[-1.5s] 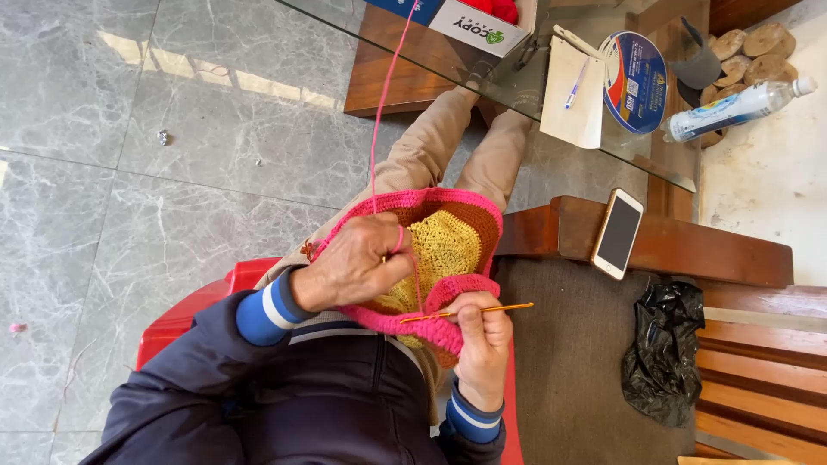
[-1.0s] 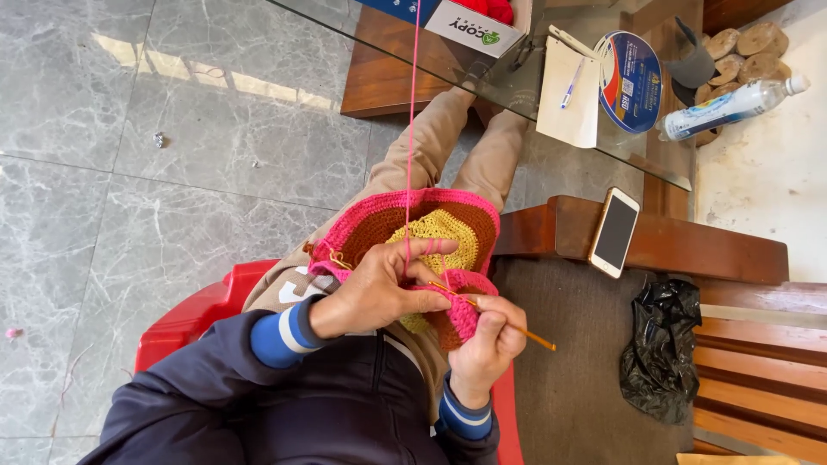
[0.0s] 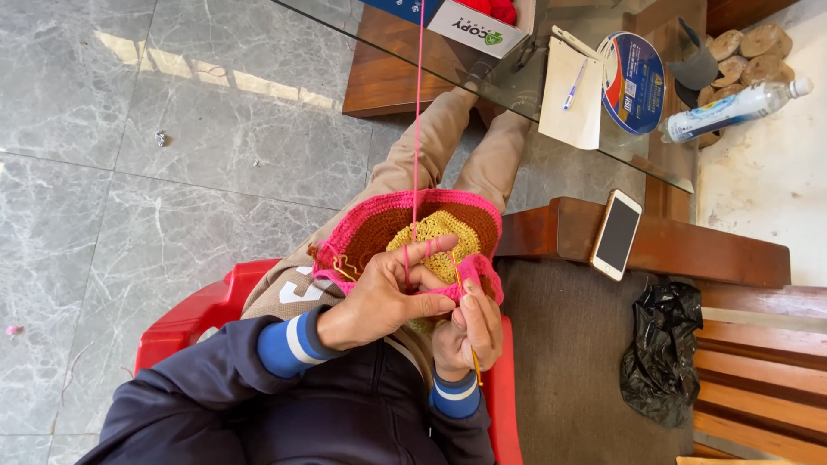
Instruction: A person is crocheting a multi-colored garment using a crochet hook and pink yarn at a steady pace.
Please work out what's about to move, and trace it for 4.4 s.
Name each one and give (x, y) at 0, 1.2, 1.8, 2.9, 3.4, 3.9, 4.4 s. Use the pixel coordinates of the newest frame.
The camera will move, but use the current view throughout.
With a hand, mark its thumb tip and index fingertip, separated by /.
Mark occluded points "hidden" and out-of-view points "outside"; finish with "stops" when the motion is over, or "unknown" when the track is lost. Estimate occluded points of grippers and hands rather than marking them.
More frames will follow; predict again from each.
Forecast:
orange crochet hook: (468, 323) (496, 312) (499, 321) (490, 353) (508, 344) (483, 313) (500, 307)
left hand: (454, 309)/(456, 237) (434, 300)/(445, 294) (445, 340)/(435, 196) (434, 307)/(449, 209) (433, 307)/(458, 230) (445, 321)/(461, 238) (443, 315)/(463, 239)
right hand: (456, 315)/(464, 298) (508, 308)/(492, 310) (515, 320)/(496, 316) (490, 354)/(488, 340) (514, 347)/(504, 333) (496, 316)/(483, 310) (518, 308)/(498, 302)

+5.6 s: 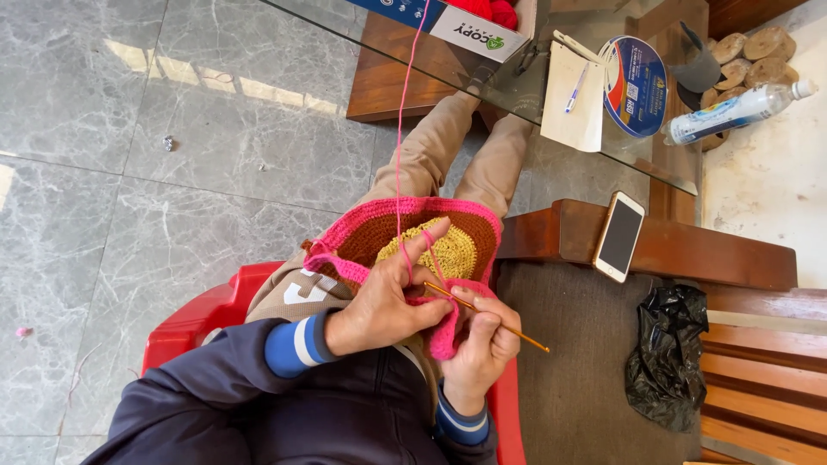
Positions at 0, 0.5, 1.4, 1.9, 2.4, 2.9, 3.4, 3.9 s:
orange crochet hook: (487, 316) (473, 291) (491, 307) (503, 313) (457, 328) (508, 328) (498, 314) (498, 323)
pink yarn strand: (399, 129) (382, 131) (415, 131) (408, 135) (414, 141) (402, 140) (395, 139) (425, 139)
left hand: (448, 305)/(446, 219) (429, 258)/(404, 210) (441, 301)/(457, 247) (435, 299)/(455, 257) (445, 298)/(456, 257) (441, 297)/(445, 288) (427, 273)/(429, 255) (457, 330)/(447, 212)
right hand: (492, 314)/(478, 306) (467, 285)/(450, 277) (504, 307)/(486, 292) (517, 310)/(500, 305) (460, 315)/(454, 311) (517, 325)/(500, 316) (511, 309)/(493, 307) (509, 322)/(495, 314)

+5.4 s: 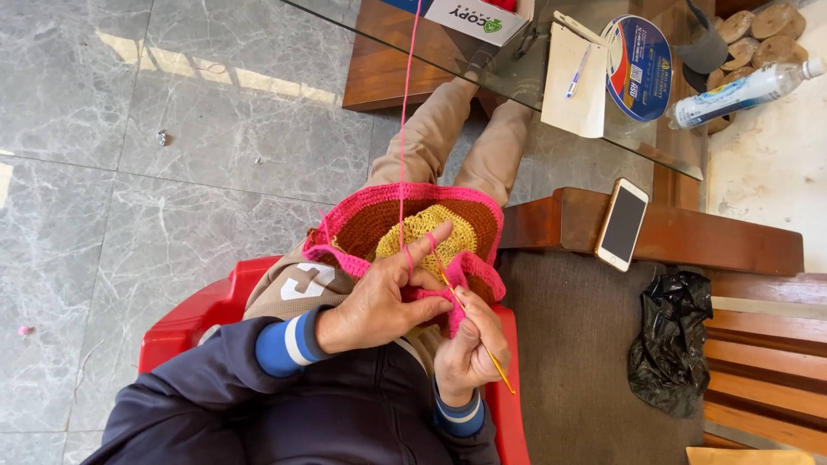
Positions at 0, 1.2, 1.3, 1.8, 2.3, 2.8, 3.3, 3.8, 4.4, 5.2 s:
orange crochet hook: (476, 323) (501, 336) (504, 328) (493, 273) (720, 122) (497, 259) (510, 263) (490, 309) (512, 270) (496, 316)
pink, brown and yellow crochet piece: (416, 242) (417, 243) (416, 243) (415, 236) (598, 132) (423, 212) (416, 204) (417, 203) (412, 210) (413, 209)
pink yarn strand: (403, 129) (403, 129) (408, 129) (398, 122) (453, 6) (412, 117) (405, 111) (418, 116) (394, 116) (411, 121)
left hand: (451, 305)/(449, 221) (428, 307)/(454, 281) (423, 304)/(451, 285) (437, 260)/(441, 270) (560, 105)/(572, 99) (448, 267)/(451, 277) (458, 275)/(467, 251) (463, 289)/(463, 222) (444, 290)/(466, 260) (454, 289)/(467, 250)
right hand: (472, 324)/(472, 310) (506, 340)/(497, 324) (513, 328)/(502, 318) (439, 309)/(471, 259) (762, 118)/(732, 86) (471, 300)/(475, 271) (480, 253)/(477, 250) (464, 274)/(464, 265) (502, 265)/(489, 263) (466, 295)/(466, 283)

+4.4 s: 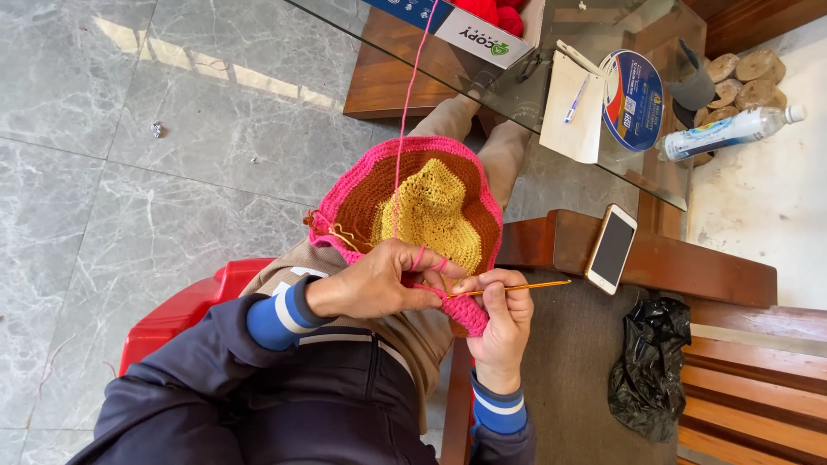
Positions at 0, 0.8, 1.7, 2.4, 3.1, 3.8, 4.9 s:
orange crochet hook: (509, 288) (492, 333) (495, 327) (521, 319) (473, 329) (514, 337) (474, 332)
pink yarn strand: (403, 129) (419, 135) (414, 134) (392, 127) (424, 134) (412, 132) (427, 130)
left hand: (443, 305)/(466, 275) (452, 304)/(466, 265) (451, 303)/(451, 229) (425, 241)/(422, 233) (458, 312)/(455, 218) (446, 298)/(464, 228) (455, 316)/(465, 236)
right hand: (500, 282)/(486, 279) (463, 311)/(464, 299) (462, 312)/(462, 298) (503, 308)/(496, 295) (457, 298)/(459, 291) (497, 326)/(494, 315) (462, 320)/(466, 311)

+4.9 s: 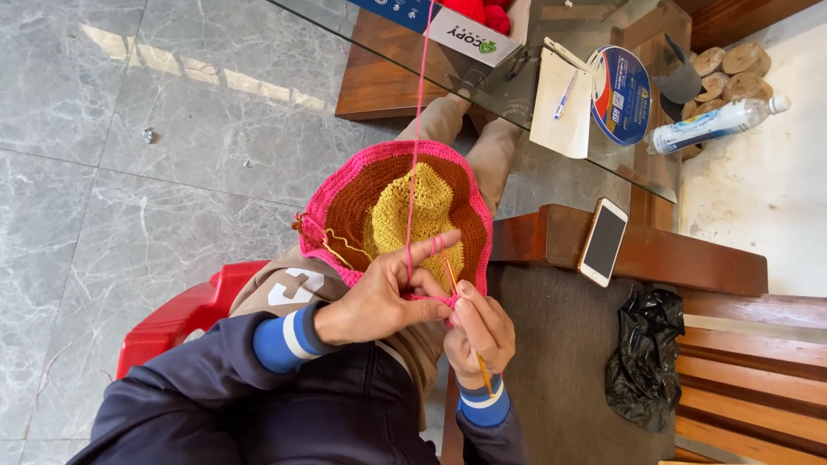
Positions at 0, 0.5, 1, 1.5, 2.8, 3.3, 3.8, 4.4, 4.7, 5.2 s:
orange crochet hook: (469, 327) (465, 325) (504, 334) (504, 333) (505, 335) (498, 346) (511, 306) (505, 286) (500, 283) (510, 285)
left hand: (450, 312)/(458, 233) (449, 309)/(460, 243) (429, 290)/(450, 263) (422, 301)/(451, 273) (442, 307)/(469, 262) (431, 301)/(464, 270) (439, 300)/(464, 268) (452, 302)/(463, 258) (448, 293)/(454, 264) (446, 308)/(459, 270)
right hand: (457, 315)/(461, 306) (457, 307)/(460, 303) (494, 327)/(493, 313) (495, 327)/(489, 313) (491, 330)/(483, 318) (491, 335)/(484, 329) (511, 306)/(497, 303) (509, 284)/(494, 284) (509, 281)/(494, 280) (513, 282)/(502, 279)

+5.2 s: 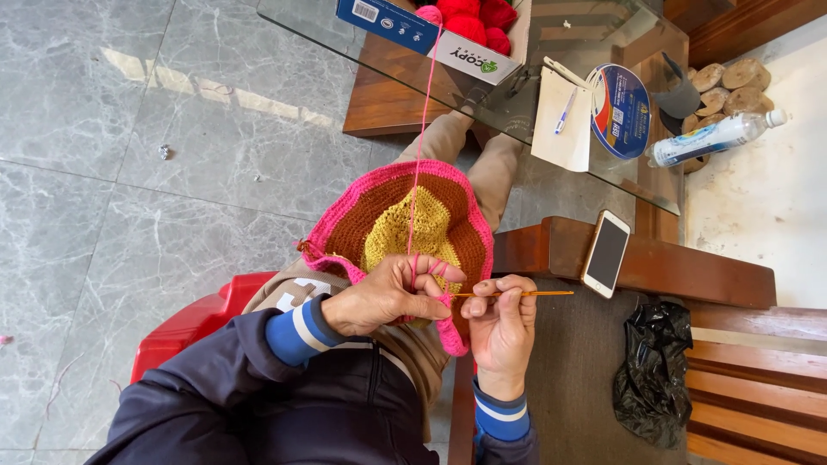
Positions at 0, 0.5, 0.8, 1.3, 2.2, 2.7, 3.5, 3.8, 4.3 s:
orange crochet hook: (512, 293) (506, 295) (505, 306) (485, 312) (501, 301) (480, 322) (500, 330) (507, 332) (513, 338)
left hand: (448, 316)/(461, 278) (445, 317)/(462, 279) (454, 310)/(459, 281) (452, 306)/(453, 259) (424, 269)/(457, 233) (453, 301)/(416, 206) (442, 303)/(447, 222) (443, 305)/(453, 224) (433, 303)/(463, 243)
right hand: (515, 291)/(504, 288) (509, 294)/(507, 282) (497, 305)/(496, 299) (471, 301)/(468, 288) (505, 301)/(495, 290) (462, 312)/(463, 294) (489, 324)/(488, 308) (498, 329)/(495, 312) (507, 337)/(500, 322)

